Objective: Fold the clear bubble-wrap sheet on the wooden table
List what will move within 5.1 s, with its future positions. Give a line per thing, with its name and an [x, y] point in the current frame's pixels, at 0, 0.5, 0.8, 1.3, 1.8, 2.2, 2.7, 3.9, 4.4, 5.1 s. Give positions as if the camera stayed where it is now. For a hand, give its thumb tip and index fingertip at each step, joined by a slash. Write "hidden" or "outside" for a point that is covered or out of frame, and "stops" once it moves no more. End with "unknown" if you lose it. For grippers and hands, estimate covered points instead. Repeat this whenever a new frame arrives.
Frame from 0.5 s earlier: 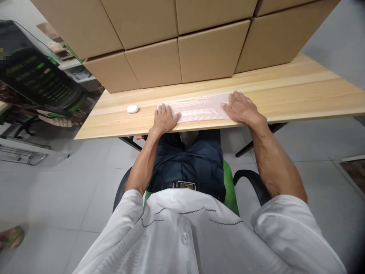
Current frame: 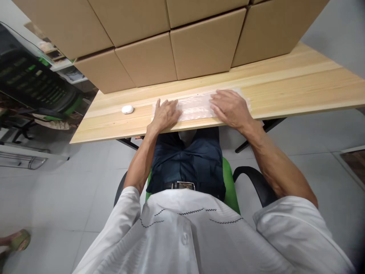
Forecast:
right hand: [211, 106]/[204, 101] [200, 119]/[194, 120] [201, 118]/[197, 121] [195, 113]/[192, 104] unknown

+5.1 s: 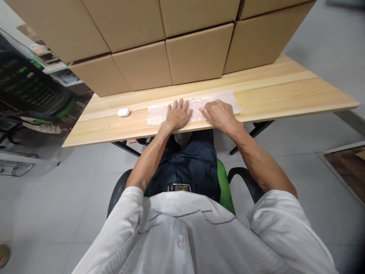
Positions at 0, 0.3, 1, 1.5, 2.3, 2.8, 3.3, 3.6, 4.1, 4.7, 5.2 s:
left hand: [190, 110]/[188, 102] [188, 114]/[188, 101] [190, 110]/[186, 101] [189, 109]/[182, 101] [170, 111]/[158, 105] [166, 112]/[155, 106] stops
right hand: [201, 108]/[203, 110] [176, 107]/[179, 103] [195, 104]/[206, 96] [204, 104]/[217, 96] [206, 106]/[218, 97] [209, 106]/[221, 96] [208, 106]/[219, 96] [209, 107]/[220, 96] [208, 106]/[220, 96] [209, 106]/[220, 96] [227, 95]/[224, 103]

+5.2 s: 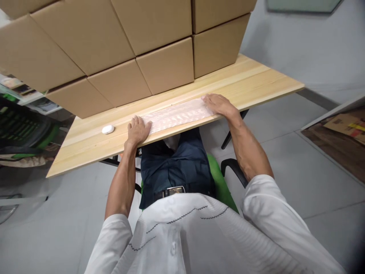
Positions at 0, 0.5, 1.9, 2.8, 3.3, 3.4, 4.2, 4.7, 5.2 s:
left hand: [149, 122]/[140, 119] [149, 118]/[144, 112] [174, 114]/[177, 115] [178, 115]/[179, 115] [172, 115]/[170, 113] [170, 115]/[168, 112] [161, 120]/[148, 118] [158, 121]/[144, 119] [157, 121]/[143, 119]

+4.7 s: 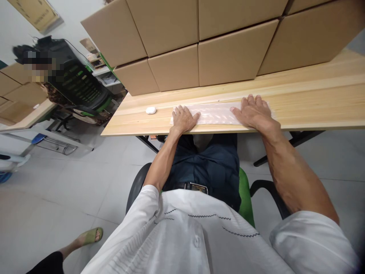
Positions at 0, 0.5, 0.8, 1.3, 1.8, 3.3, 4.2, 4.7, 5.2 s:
left hand: [198, 113]/[183, 107] [197, 113]/[183, 107] [196, 112]/[182, 106] [223, 111]/[217, 102] [224, 115]/[220, 105] [200, 116]/[191, 107] [201, 133]/[199, 117] [187, 124]/[187, 126] [180, 113]/[178, 115]
right hand: [231, 107]/[243, 97] [232, 107]/[247, 96] [237, 107]/[252, 96] [241, 108]/[255, 101] [248, 107]/[262, 101] unknown

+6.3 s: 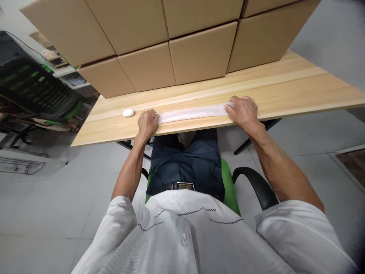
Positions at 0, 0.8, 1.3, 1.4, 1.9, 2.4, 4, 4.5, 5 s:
clear bubble-wrap sheet: [192, 113] [193, 113] [193, 112] [192, 113] [193, 113] [193, 113] [169, 117] [180, 116] [192, 116]
left hand: [155, 116]/[157, 117] [154, 116]/[157, 118] [155, 116]/[157, 118] [155, 116]/[157, 118] [155, 116]/[157, 118] [155, 116]/[157, 118] [165, 123]/[166, 121] unknown

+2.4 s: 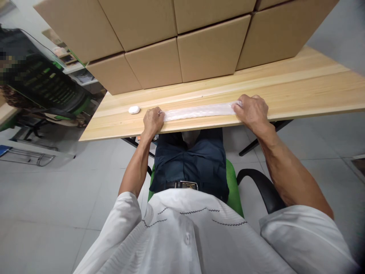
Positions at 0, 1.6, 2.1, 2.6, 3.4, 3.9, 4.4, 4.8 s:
clear bubble-wrap sheet: [199, 111] [175, 114] [186, 114] [198, 114] [199, 114] [201, 113] [205, 111] [203, 110]
small white earbud case: [134, 110] [134, 110] [134, 110] [134, 110] [145, 101] [146, 97] stops
left hand: [160, 113]/[162, 115] [170, 121]/[171, 118] unknown

